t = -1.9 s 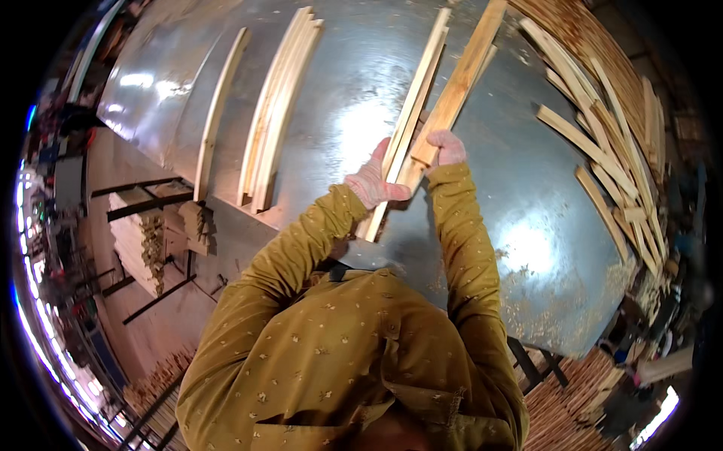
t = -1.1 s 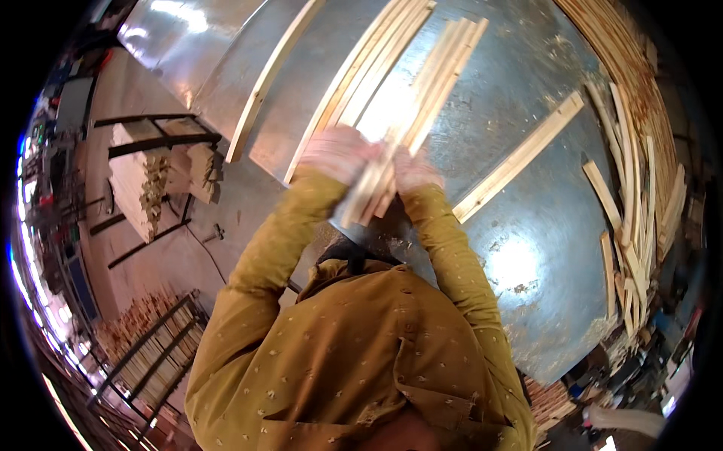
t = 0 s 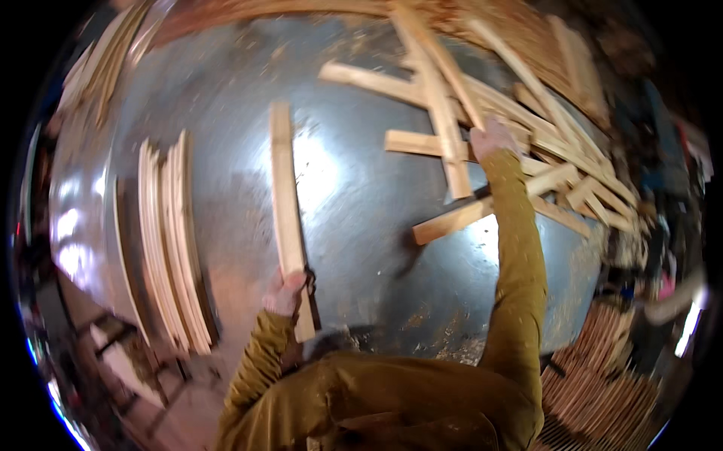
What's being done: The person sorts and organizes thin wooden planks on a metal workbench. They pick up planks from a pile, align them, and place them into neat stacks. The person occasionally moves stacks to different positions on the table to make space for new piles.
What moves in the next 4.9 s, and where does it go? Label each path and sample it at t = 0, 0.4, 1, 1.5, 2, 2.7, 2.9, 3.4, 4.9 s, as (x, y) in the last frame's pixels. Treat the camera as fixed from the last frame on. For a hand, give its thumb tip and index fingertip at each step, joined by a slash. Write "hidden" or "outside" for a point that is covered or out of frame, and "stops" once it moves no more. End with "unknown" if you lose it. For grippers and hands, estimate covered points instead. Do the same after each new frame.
bunch of pale wooden planks: (179, 242) (179, 242) (179, 242) (179, 242) (183, 256) (150, 251) (150, 251) (177, 227) (160, 247)
pale flat wooden plank: (288, 214) (238, 220) (214, 244) (198, 250) (198, 250) (198, 250) (198, 250) (209, 240) hidden
orange-edged wooden plank: (446, 68) (381, 160) (235, 217) (214, 243) (184, 247) (184, 247) (184, 247) (207, 236) (194, 203)
left hand: (301, 272)/(307, 268) (264, 259)/(261, 252) (245, 274)/(230, 252) (200, 354)/(197, 360) (209, 333)/(207, 335) (171, 304)/(142, 294) (195, 296)/(157, 274) (204, 286)/(185, 272) (201, 278)/(177, 258)
right hand: (472, 139)/(488, 118) (386, 212)/(383, 196) (266, 282)/(268, 265) (244, 299)/(237, 275) (170, 176)/(171, 140) (163, 150)/(161, 127) (215, 223)/(240, 189) (216, 269)/(239, 222) (171, 137)/(169, 107)

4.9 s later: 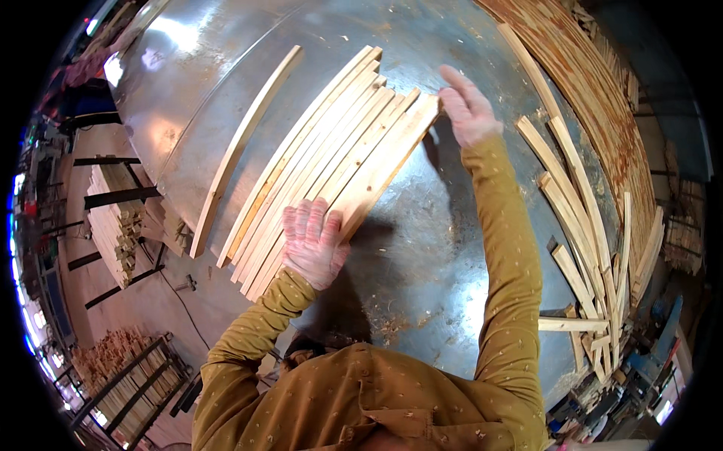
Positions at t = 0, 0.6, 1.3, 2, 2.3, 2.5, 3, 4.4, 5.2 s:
pale narrow wooden plank: (235, 144) (235, 144) (235, 144) (210, 108) (213, 91) (220, 78) (205, 102) (200, 112) (216, 107)
orange-edged wooden plank: (390, 169) (363, 203) stops
pale wooden plank: (378, 169) (340, 225) (266, 114) (217, 110) (224, 92) (229, 87) (216, 101) (214, 112) (225, 113)
long pale wooden plank: hidden (560, 118) (496, 87) (219, 114) (232, 98) (239, 89) (228, 95) (230, 99) (226, 110)
tan flat wooden plank: (537, 79) (537, 79) (537, 79) (537, 79) (537, 79) (513, 155) (473, 166) (452, 223) (477, 202)
left hand: (344, 247)/(335, 211) (251, 235)/(246, 207) (231, 185)/(217, 167) (201, 127)/(197, 121) (218, 141)/(204, 123) (214, 141)/(201, 119) (216, 134)/(205, 127) (446, 147)/(433, 122) (228, 187)/(196, 153)
right hand: (440, 98)/(452, 67) (428, 146)/(437, 93) (529, 187)/(542, 166) (210, 225)/(220, 187) (295, 206)/(306, 198) (509, 198)/(534, 193) (496, 241)/(520, 225) (517, 200)/(529, 168) (490, 205)/(469, 209)

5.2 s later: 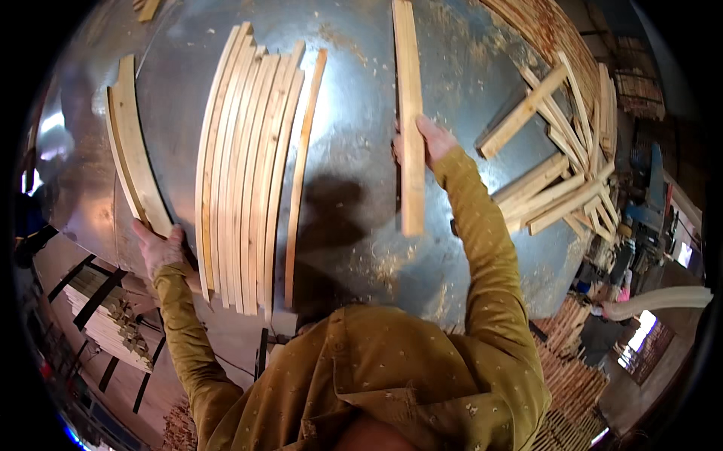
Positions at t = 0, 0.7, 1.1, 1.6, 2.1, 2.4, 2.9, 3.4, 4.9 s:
pale narrow wooden plank: (121, 175) (100, 248) (73, 259) (77, 246) (89, 252) (94, 244) (96, 281) (105, 253) hidden
pale wooden plank: (131, 175) (109, 246) (79, 250) (93, 243) (99, 246) (103, 239) (118, 246) (112, 243) hidden
long pale wooden plank: (139, 163) (140, 201) (136, 197) (166, 177) (156, 181) (157, 182) (158, 184) (159, 184) hidden
left hand: (177, 230)/(134, 220) (136, 266)/(159, 234) (140, 270)/(160, 232) (149, 245)/(147, 214) (150, 250)/(154, 230) (140, 241)/(149, 225) (136, 241)/(149, 230) (161, 239)/(170, 215) (413, 167)/(446, 175)
right hand: (423, 115)/(405, 128) (416, 157)/(403, 142) outside (153, 170)/(165, 160) (140, 173)/(152, 178) (133, 207)/(148, 187) (135, 177)/(139, 188) (131, 187)/(162, 171) (564, 133)/(574, 129)

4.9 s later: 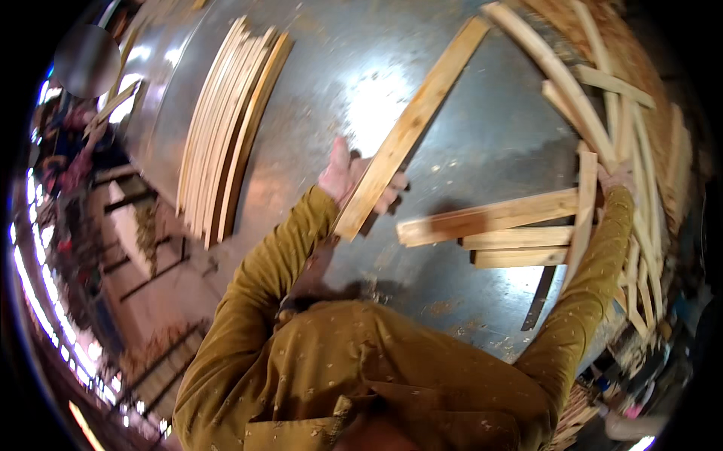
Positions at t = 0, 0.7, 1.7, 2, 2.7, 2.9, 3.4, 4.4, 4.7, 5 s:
knotty tan wooden plank: (412, 124) (179, 87) (173, 114) stops
knotty tan wooden plank: hidden (504, 99) (296, 109) (198, 101) (188, 119) stops
pale flat wooden plank: hidden hidden hidden hidden (415, 149) (387, 139) (310, 170) (339, 152) (267, 139) (237, 150)
pinkish wooden plank: hidden hidden hidden hidden hidden (470, 159) (466, 232) (351, 158) (363, 182) (348, 173)
pair of pale wooden planks: hidden hidden hidden hidden hidden hidden (490, 219) (378, 144) (397, 176) (380, 165)
left hand: (333, 136)/(400, 161) (168, 147)/(165, 137) (225, 192)/(189, 148) (167, 152)/(164, 143) (265, 154)/(262, 121) (400, 158)/(352, 130) (290, 144)/(328, 129) (342, 152)/(344, 155) (264, 157)/(251, 149) (299, 193)/(282, 149)
right hand: (607, 159)/(622, 157) (494, 221)/(530, 211) (282, 159)/(291, 131) (365, 101)/(395, 63) (471, 180)/(507, 162) (450, 250)/(499, 230) (481, 249)/(454, 213) (340, 202)/(361, 178) (403, 216)/(365, 184) (372, 202)/(343, 181)

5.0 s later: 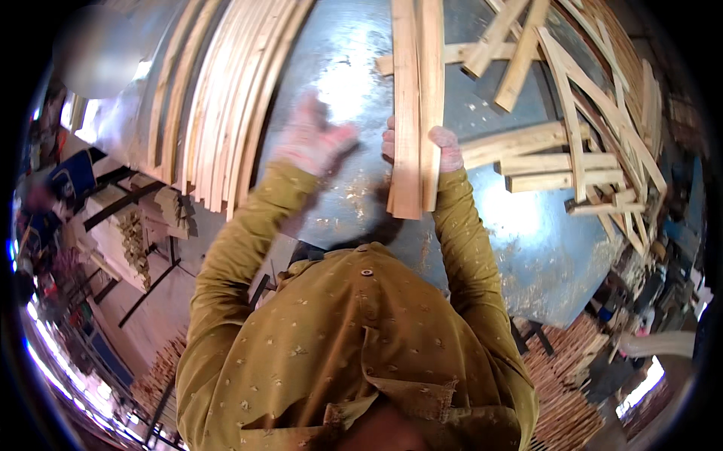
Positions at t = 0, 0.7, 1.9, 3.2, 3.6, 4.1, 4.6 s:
knotty tan wooden plank: (167, 73) (167, 73) (164, 80) (154, 77) (144, 91) stops
knotty tan wooden plank: (183, 85) (183, 85) (176, 84) (160, 78) (149, 92) stops
pinkish wooden plank: (407, 107) (171, 55) (185, 97) (166, 80) (155, 94) stops
pale wooden plank: hidden (278, 93) (278, 93) (278, 93) (294, 75) (263, 78) (265, 83)
pair of pale wooden planks: (432, 101) (287, 70) (259, 104) (287, 67) (352, 97) (396, 116) (350, 73)
left hand: (355, 128)/(321, 91) (185, 130)/(176, 111) (157, 130)/(151, 115) (148, 154)/(131, 142) (293, 177)/(275, 130) (258, 139)/(252, 102) (288, 158)/(298, 149)
right hand: (435, 132)/(394, 117) (254, 96)/(288, 52) (188, 71)/(165, 81) (290, 110)/(338, 81) (349, 135)/(393, 112) (405, 122)/(376, 110) (419, 92)/(377, 84)

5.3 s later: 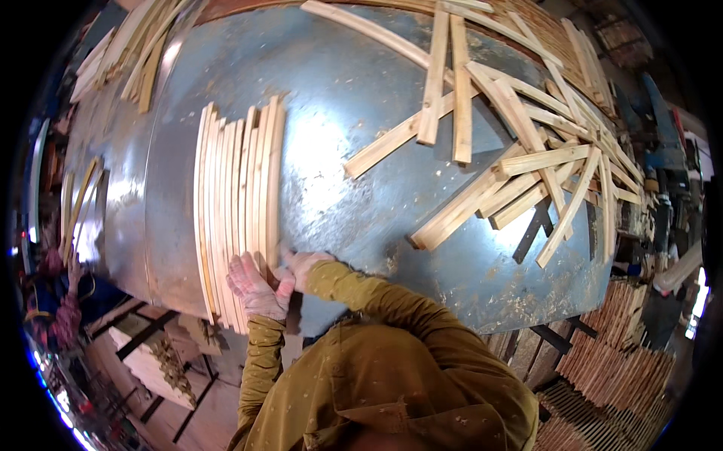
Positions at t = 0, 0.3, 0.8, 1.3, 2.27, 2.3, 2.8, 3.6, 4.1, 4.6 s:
pale wooden plank: (434, 77) (434, 77) (426, 71) (265, 178) (339, 185) (337, 188) (258, 175) (162, 230) stops
tan wooden plank: (461, 90) (465, 76) (453, 118) (453, 177) (357, 174) (357, 175) (272, 129) (169, 229) stops
long pale wooden plank: (378, 34) (378, 34) (378, 34) (378, 34) (375, 48) (371, 47) (434, 96) (366, 221) (360, 203) (248, 199)
pale flat wooden plank: (401, 133) (401, 133) (401, 133) (401, 133) (401, 133) (401, 133) (401, 133) (397, 186) (444, 206) (390, 197)
left hand: (285, 278)/(246, 256) (301, 251)/(269, 222) (433, 102)/(423, 97) (377, 112)/(380, 100) (361, 233)/(363, 224) (360, 236)/(366, 228) (296, 231)/(275, 212) (338, 244)/(356, 243) (365, 223)/(355, 214) (243, 245)/(236, 235)
right hand: (279, 268)/(285, 247) (454, 121)/(484, 118) (454, 174)/(440, 165) (457, 235)/(431, 219) (398, 112)/(417, 87) (399, 104)/(417, 81) (405, 159)/(448, 143) (395, 252)/(365, 237) (450, 252)/(430, 238) (402, 253)/(391, 237)

